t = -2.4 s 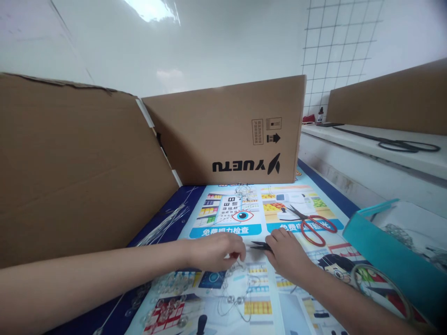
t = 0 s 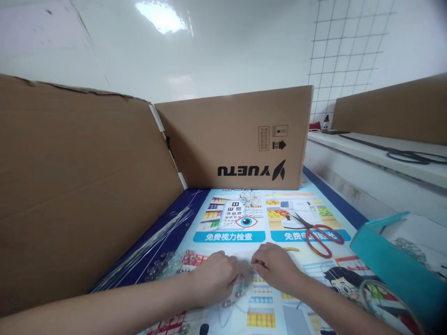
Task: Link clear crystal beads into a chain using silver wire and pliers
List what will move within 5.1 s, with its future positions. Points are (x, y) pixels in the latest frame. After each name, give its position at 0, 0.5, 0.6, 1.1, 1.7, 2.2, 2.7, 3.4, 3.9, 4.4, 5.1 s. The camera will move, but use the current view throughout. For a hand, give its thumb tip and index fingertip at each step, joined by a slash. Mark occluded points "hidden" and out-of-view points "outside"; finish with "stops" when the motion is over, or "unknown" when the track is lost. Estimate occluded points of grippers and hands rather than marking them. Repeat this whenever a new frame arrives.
crystal bead and silver wire chain: (236, 290) (230, 292) (230, 294) (225, 297) (224, 292) (224, 288) (225, 294) (221, 300) (223, 304) (214, 306) (207, 313)
left hand: (231, 279)/(235, 281) (231, 260)/(235, 258) (228, 262)/(233, 259) (222, 272)/(224, 272) (215, 277)/(219, 277) (215, 267)/(224, 251) (224, 263)/(232, 267) (226, 281)/(234, 284) (233, 313)/(238, 274) (222, 294)/(233, 276) (222, 282)/(223, 287)
right hand: (259, 263)/(257, 270) (252, 268)/(247, 273) (248, 270)/(246, 278) (237, 274)/(239, 278) (241, 269)/(237, 266) (247, 256)/(242, 261) (249, 256)/(243, 258) (247, 259)/(240, 263) stops

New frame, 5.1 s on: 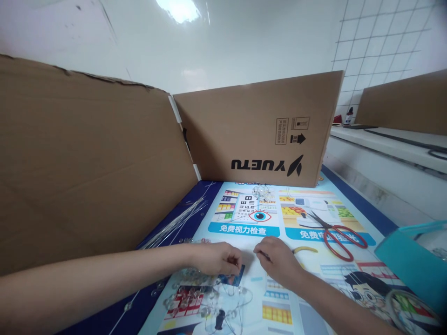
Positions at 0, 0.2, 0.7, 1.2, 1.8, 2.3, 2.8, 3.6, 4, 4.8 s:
left hand: (239, 275)/(240, 279) (240, 276)/(241, 277) (240, 275)/(240, 282) (239, 289)/(239, 283) (232, 305)/(241, 290) (224, 291)/(236, 283) (224, 288)/(231, 282) (229, 276)/(236, 280) (236, 279)/(237, 284) (234, 282)/(238, 280)
right hand: (261, 253)/(255, 256) (260, 254)/(255, 258) (261, 270)/(256, 275) (255, 292)/(240, 293) (252, 297)/(236, 291) (252, 293)/(239, 284) (240, 281)/(235, 277) (245, 277)/(237, 278) (249, 276)/(241, 281) (249, 278)/(244, 283)

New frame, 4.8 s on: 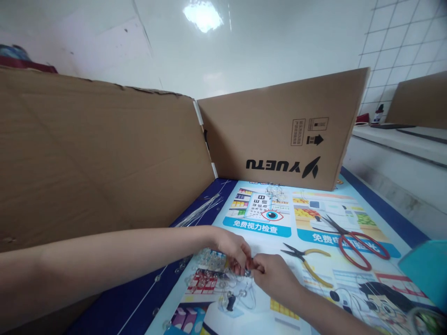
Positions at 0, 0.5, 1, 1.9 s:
left hand: (245, 272)/(248, 271) (243, 268)/(251, 265) (241, 265)/(250, 265) (245, 282)/(248, 270)
right hand: (259, 271)/(254, 275) (258, 272)/(253, 275) (259, 271)/(248, 272) (262, 278)/(248, 285)

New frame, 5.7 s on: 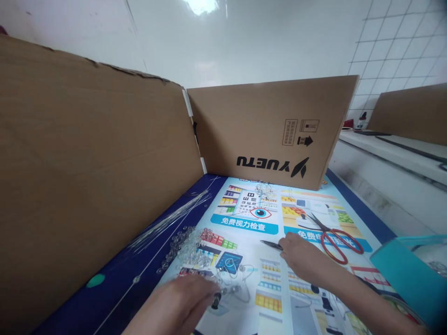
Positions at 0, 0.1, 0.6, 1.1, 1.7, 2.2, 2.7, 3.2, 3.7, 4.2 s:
yellow-handled needle-nose pliers: (281, 248) (278, 256) (268, 273) (268, 282) (266, 283) (265, 281) (265, 281) (266, 280) (264, 283) (262, 282)
crystal bead and silver wire chain: (229, 289) (229, 289) (229, 290) (233, 300) (243, 305) (241, 303) (240, 300) (241, 300) (239, 304) (240, 300)
left hand: (211, 286)/(220, 283) (221, 265)/(229, 259) (234, 260)/(238, 261) (235, 264)/(236, 273) (235, 275)/(240, 283) (235, 277)/(238, 288) (236, 274)/(235, 286) (241, 269)/(241, 278) (245, 267)/(244, 274) (238, 263)/(239, 268)
right hand: (283, 254)/(283, 254) (278, 260)/(280, 261) (266, 276)/(273, 282) (268, 282)/(278, 296) (266, 281)/(278, 295) (266, 283)/(274, 295) (267, 287)/(269, 292) (268, 286)/(269, 288) (265, 289)/(267, 289) (264, 290)/(265, 288)

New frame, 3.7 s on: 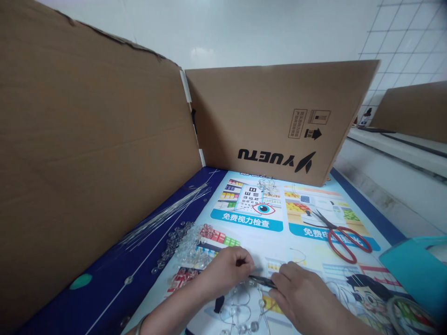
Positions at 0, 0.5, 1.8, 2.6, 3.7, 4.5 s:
yellow-handled needle-nose pliers: (274, 285) (272, 284) (267, 288) (267, 291) (283, 286) (282, 283)
crystal bead and silver wire chain: (246, 308) (248, 304) (248, 302) (247, 302) (251, 297) (252, 296)
left hand: (252, 267)/(251, 275) (244, 263)/(245, 268) stops
right hand: (274, 291)/(276, 291) (274, 293)/(274, 291) (268, 294)/(268, 289) (268, 296)/(270, 292) (284, 291)/(287, 291) (283, 290)/(285, 290)

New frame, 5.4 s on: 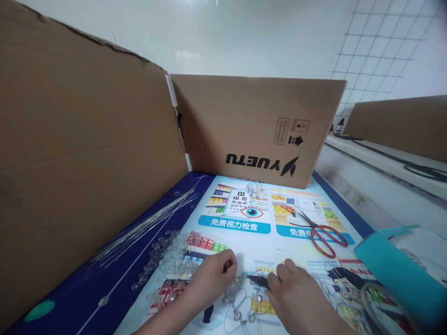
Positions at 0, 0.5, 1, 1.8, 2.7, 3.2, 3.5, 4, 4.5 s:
crystal bead and silver wire chain: (242, 301) (242, 303) (243, 303) (244, 306) (246, 308) stops
left hand: (233, 266)/(233, 272) (238, 266)/(240, 272) (236, 269)/(237, 276) (236, 270)/(236, 278) (236, 270)/(236, 280) (235, 269)/(235, 278) (235, 270)/(234, 279) (236, 270)/(235, 279) (240, 274)/(239, 281)
right hand: (271, 290)/(273, 289) (270, 289)/(272, 288) (271, 288)/(272, 288) (265, 293)/(267, 289) (268, 294)/(271, 292) (269, 295)/(272, 293) (269, 294)/(272, 293) (279, 296)/(281, 297) (277, 286)/(282, 291)

